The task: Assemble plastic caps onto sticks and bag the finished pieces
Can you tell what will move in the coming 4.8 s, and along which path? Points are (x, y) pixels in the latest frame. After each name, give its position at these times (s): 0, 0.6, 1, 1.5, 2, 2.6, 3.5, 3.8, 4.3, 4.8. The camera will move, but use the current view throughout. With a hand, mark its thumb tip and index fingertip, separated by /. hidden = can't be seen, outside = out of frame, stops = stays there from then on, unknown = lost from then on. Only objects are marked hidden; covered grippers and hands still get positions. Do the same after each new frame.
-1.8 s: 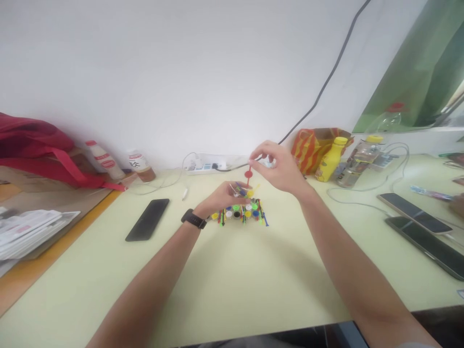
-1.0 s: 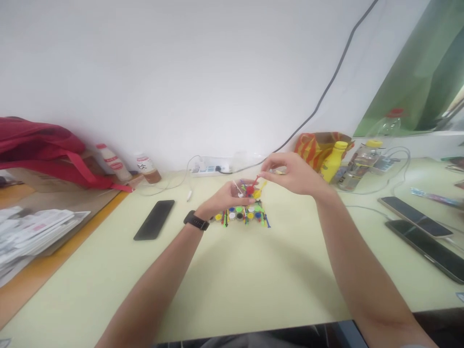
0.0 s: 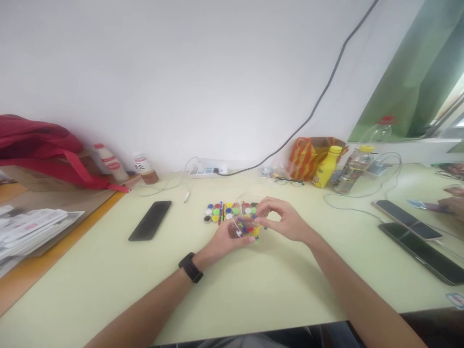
left hand: (256, 240)/(256, 223) (240, 215)/(241, 211) (234, 211)/(236, 211) (237, 215)/(238, 210) (227, 210)/(234, 211) (237, 217)/(237, 214) stops
right hand: (257, 222)/(259, 221) (252, 221)/(250, 207) (256, 219)/(254, 204) (253, 217)/(252, 213) (256, 213)/(252, 212) (252, 215)/(249, 212) (255, 213)/(252, 213) (257, 214)/(253, 214) (253, 215)/(251, 215) (254, 215)/(250, 212)

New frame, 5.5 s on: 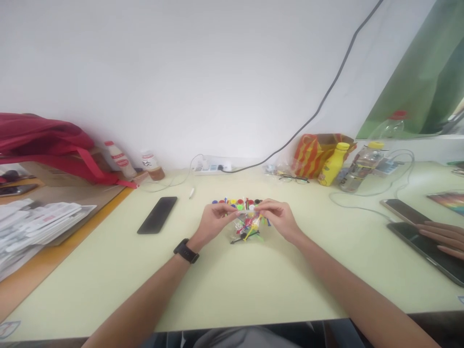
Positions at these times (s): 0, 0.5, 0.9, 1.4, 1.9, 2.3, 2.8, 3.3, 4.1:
clear plastic bag of colorful pieces: (246, 227) (246, 234) (249, 237) (282, 249) (305, 190) (302, 194) (307, 194) stops
red cap on a red stick: (247, 223) (248, 230) (251, 233) (283, 245) hidden hidden hidden hidden hidden
yellow plastic cap: hidden hidden hidden (251, 214) (251, 214) (251, 214) (251, 214) (253, 215) (257, 225)
yellow plastic stick: hidden hidden hidden hidden (266, 219) (266, 219) (267, 214) (269, 211) (270, 207)
left hand: (239, 215)/(238, 214) (247, 220)/(248, 222) (246, 220)/(246, 223) (248, 226)/(238, 236) (251, 228)/(241, 240) (250, 229)/(240, 239) (252, 233)/(257, 218) (256, 237)/(261, 221) (254, 238)/(261, 228)
right hand: (259, 211)/(253, 210) (250, 221)/(249, 223) (254, 219)/(255, 228) (283, 234)/(285, 237) (307, 193)/(306, 196) (306, 200)/(302, 201) (265, 218)/(272, 223) (272, 216)/(273, 218) (274, 210)/(270, 213)

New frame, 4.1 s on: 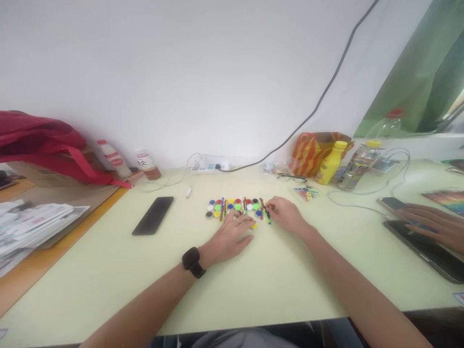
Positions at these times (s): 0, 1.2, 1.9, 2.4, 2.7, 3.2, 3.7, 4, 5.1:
yellow plastic cap: (254, 225) (240, 214) (242, 216) (243, 218) (245, 220) (246, 221) (246, 215) stops
yellow plastic stick: (268, 206) (271, 198) (247, 215) (247, 217) (249, 218) (249, 218) (248, 224) (246, 216) (246, 223)
left hand: (251, 237)/(258, 227) (246, 222)/(244, 211) (246, 221)/(247, 213) (244, 222)/(247, 218) (246, 224)/(247, 219) (247, 225)/(245, 224) (245, 219)/(244, 213) stops
right hand: (272, 209)/(268, 212) (269, 200)/(271, 201) (251, 218)/(246, 217) (252, 217)/(251, 220) (252, 218)/(250, 218) (251, 218)/(250, 216) (258, 206)/(253, 203) (258, 206)/(258, 217) (258, 206)/(259, 188)

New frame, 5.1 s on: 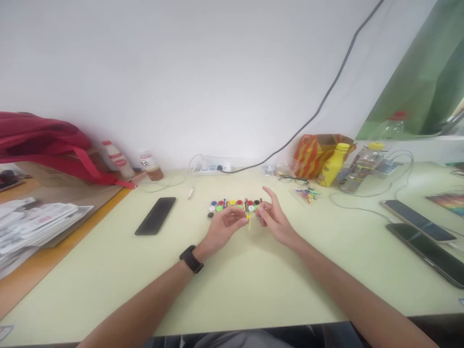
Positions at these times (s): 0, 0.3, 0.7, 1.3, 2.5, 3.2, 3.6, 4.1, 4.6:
right hand: (261, 207)/(262, 189) (259, 207)/(268, 230) (252, 217)/(254, 213) (256, 215)/(250, 200) (251, 219)/(249, 211) (256, 211)/(265, 222) (254, 217)/(255, 210) (253, 217)/(252, 208) (262, 205)/(275, 231)

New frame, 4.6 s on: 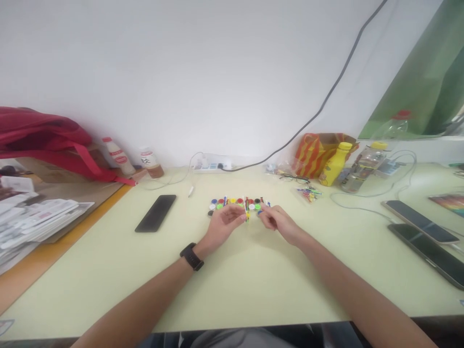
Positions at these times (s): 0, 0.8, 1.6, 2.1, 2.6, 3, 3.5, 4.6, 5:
yellow plastic cap: (248, 217) (263, 211) (295, 204) hidden hidden hidden (295, 206) stops
yellow plastic stick: (249, 217) (264, 207) (293, 204) hidden hidden hidden hidden hidden (292, 207)
blue plastic cap: (260, 214) (260, 214) (260, 214) (260, 214) (260, 214) (260, 214) (260, 214) (243, 219) (244, 215)
blue plastic stick: (269, 204) (269, 204) (269, 204) (269, 204) (272, 208) (270, 205) (271, 211) (244, 206) (244, 215)
right hand: (262, 204)/(275, 230) (261, 210)/(259, 200) (297, 207)/(295, 210) (276, 211)/(275, 213) (278, 205)/(277, 207) (276, 207)/(271, 209) (274, 213)/(269, 217) (262, 208)/(254, 205) (254, 218)/(248, 211)

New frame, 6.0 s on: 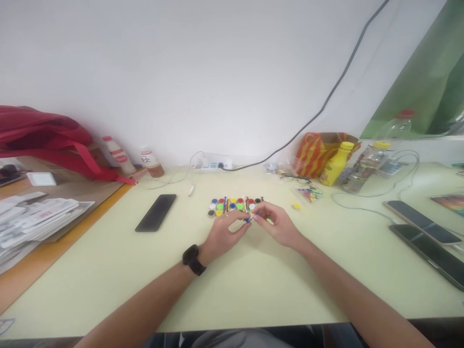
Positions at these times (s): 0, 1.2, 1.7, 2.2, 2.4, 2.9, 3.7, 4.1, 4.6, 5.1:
blue plastic stick: (251, 218) (252, 222) (248, 207) (252, 223) (251, 224) (251, 217) (250, 219) (250, 221) (251, 224) (248, 208)
left hand: (249, 225)/(253, 219) (249, 219)/(247, 211) stops
right hand: (255, 216)/(253, 214) (262, 208)/(257, 195) (262, 203)/(258, 215) (255, 215)/(256, 209) (253, 216)/(251, 212) (261, 206)/(269, 232) (267, 202)/(260, 218) (254, 214)/(254, 210) (262, 209)/(255, 203) (263, 205)/(266, 229)

